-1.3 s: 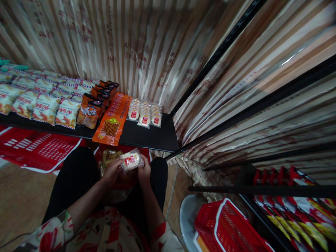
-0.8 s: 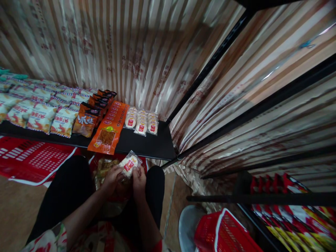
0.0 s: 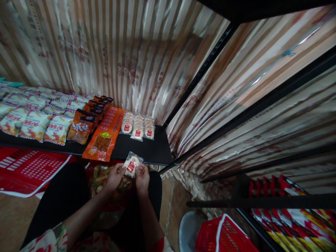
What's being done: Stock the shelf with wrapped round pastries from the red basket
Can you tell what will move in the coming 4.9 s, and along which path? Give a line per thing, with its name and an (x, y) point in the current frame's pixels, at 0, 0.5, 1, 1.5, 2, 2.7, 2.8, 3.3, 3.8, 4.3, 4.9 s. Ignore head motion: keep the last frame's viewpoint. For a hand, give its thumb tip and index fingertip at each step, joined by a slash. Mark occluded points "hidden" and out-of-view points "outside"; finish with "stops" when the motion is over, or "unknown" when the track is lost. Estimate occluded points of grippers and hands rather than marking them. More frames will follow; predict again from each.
wrapped round white pastry with red label: (132, 165) (131, 158) (129, 150) (127, 144) (126, 138) (126, 132) stops
left hand: (127, 168)/(126, 166) (124, 162)/(125, 161) (120, 156)/(122, 152) (123, 152)/(124, 148) (124, 148)/(125, 142) (123, 141)/(125, 137) (123, 140)/(125, 136) (124, 139)/(125, 135) (124, 140)/(125, 136) (125, 140)/(126, 137) (123, 143)/(127, 139)
right hand: (137, 167)/(138, 165) (135, 161)/(137, 157) (133, 153)/(135, 149) (131, 146)/(133, 141) (131, 141)/(132, 136) (130, 135)/(132, 129) (130, 135)/(132, 129) (130, 135)/(131, 128) (128, 139)/(127, 132) (127, 140)/(127, 133) (127, 143)/(125, 136)

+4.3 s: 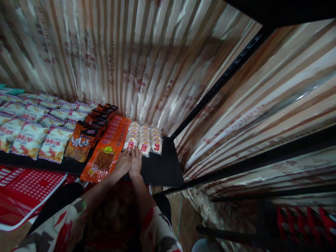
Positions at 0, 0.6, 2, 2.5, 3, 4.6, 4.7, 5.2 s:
left hand: (129, 157)/(130, 151) (127, 161)/(131, 155) (114, 201)/(119, 199) (107, 217)/(106, 212) (103, 216)/(107, 207) (111, 206)/(121, 210) (110, 206)/(121, 209) (108, 206)/(118, 203)
right hand: (132, 157)/(131, 147) (132, 160)/(130, 151) (117, 199)/(115, 192) (117, 211)/(115, 201) (120, 208)/(117, 200) (120, 207)/(119, 195) (119, 208)/(120, 196) (119, 209)/(124, 193)

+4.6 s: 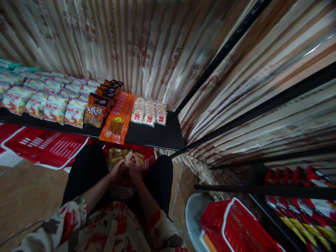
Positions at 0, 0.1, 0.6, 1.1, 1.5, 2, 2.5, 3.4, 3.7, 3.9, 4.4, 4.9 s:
wrapped round white pastry with red label: (129, 160) (129, 159) (130, 160) (130, 163) (136, 162) (144, 155) (148, 149) (144, 136) (143, 133) (142, 131) (140, 126) (139, 122)
left hand: (126, 159)/(133, 163) (125, 159)/(134, 163) (124, 159)/(131, 159) (128, 157)/(131, 164) (133, 157)/(135, 160) (141, 157)/(140, 155) (143, 148)/(144, 147) (137, 136)/(139, 135) (136, 136)/(138, 131) (137, 135)/(138, 130) (138, 135)/(139, 128) (138, 134)/(140, 127)
right hand: (133, 161)/(132, 154) (132, 162)/(132, 154) (132, 162)/(136, 152) (131, 165)/(131, 154) (136, 162)/(138, 155) (146, 155)/(148, 153) (152, 152)/(152, 149) (149, 139)/(149, 138) (148, 136)/(148, 135) (147, 134)/(147, 133) (144, 129)/(144, 129) (143, 124)/(144, 124)

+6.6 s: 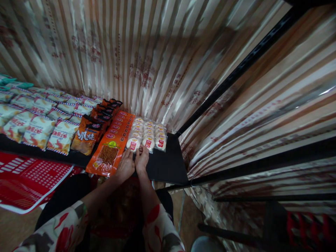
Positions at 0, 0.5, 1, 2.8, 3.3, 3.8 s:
left hand: (131, 161)/(134, 152) (131, 162)/(134, 154) (130, 167)/(134, 162) (119, 204)/(122, 197) unknown
right hand: (139, 150)/(139, 146) (139, 152)/(139, 147) (138, 161)/(136, 156) unknown

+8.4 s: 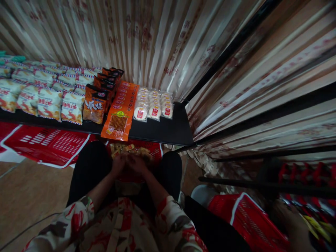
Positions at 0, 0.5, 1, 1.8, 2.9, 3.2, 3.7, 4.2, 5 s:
wrapped round white pastry with red label: hidden (132, 159) (135, 157) (141, 153) (148, 145) (152, 140) (153, 134) (155, 129) (157, 121)
left hand: (125, 155)/(127, 157) (130, 152)/(131, 154) (132, 149)/(135, 153) (137, 153)/(136, 151) (144, 142)/(145, 140) (144, 138)/(145, 137) (144, 136)/(146, 131) (147, 133)/(150, 128) (152, 132)/(155, 125)
right hand: (127, 162)/(126, 155) (134, 161)/(131, 155) (137, 156)/(136, 154) (147, 152)/(145, 150) (155, 146)/(153, 143) (158, 141)/(156, 140) (159, 135)/(158, 135) (161, 130)/(159, 130) (163, 122)/(161, 122)

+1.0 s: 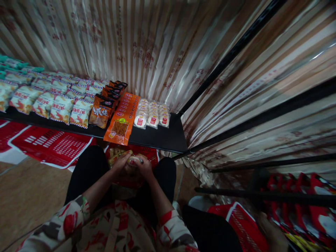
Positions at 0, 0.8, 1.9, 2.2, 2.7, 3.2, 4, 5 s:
wrapped round white pastry with red label: (133, 160) (139, 157) (146, 150) (150, 145) (151, 140) (152, 135) (155, 128) (155, 124)
left hand: (131, 152)/(133, 156) (136, 156)/(135, 155) (143, 146)/(143, 145) (143, 143)/(144, 142) (143, 141)/(145, 137) (146, 139)/(148, 134) (150, 138)/(153, 132) (151, 134)/(153, 129)
right hand: (135, 159)/(135, 158) (145, 155)/(143, 154) (152, 150)/(151, 148) (155, 146)/(154, 145) (156, 141)/(155, 141) (158, 136)/(156, 137) (160, 130)/(159, 130) (159, 126)/(159, 126)

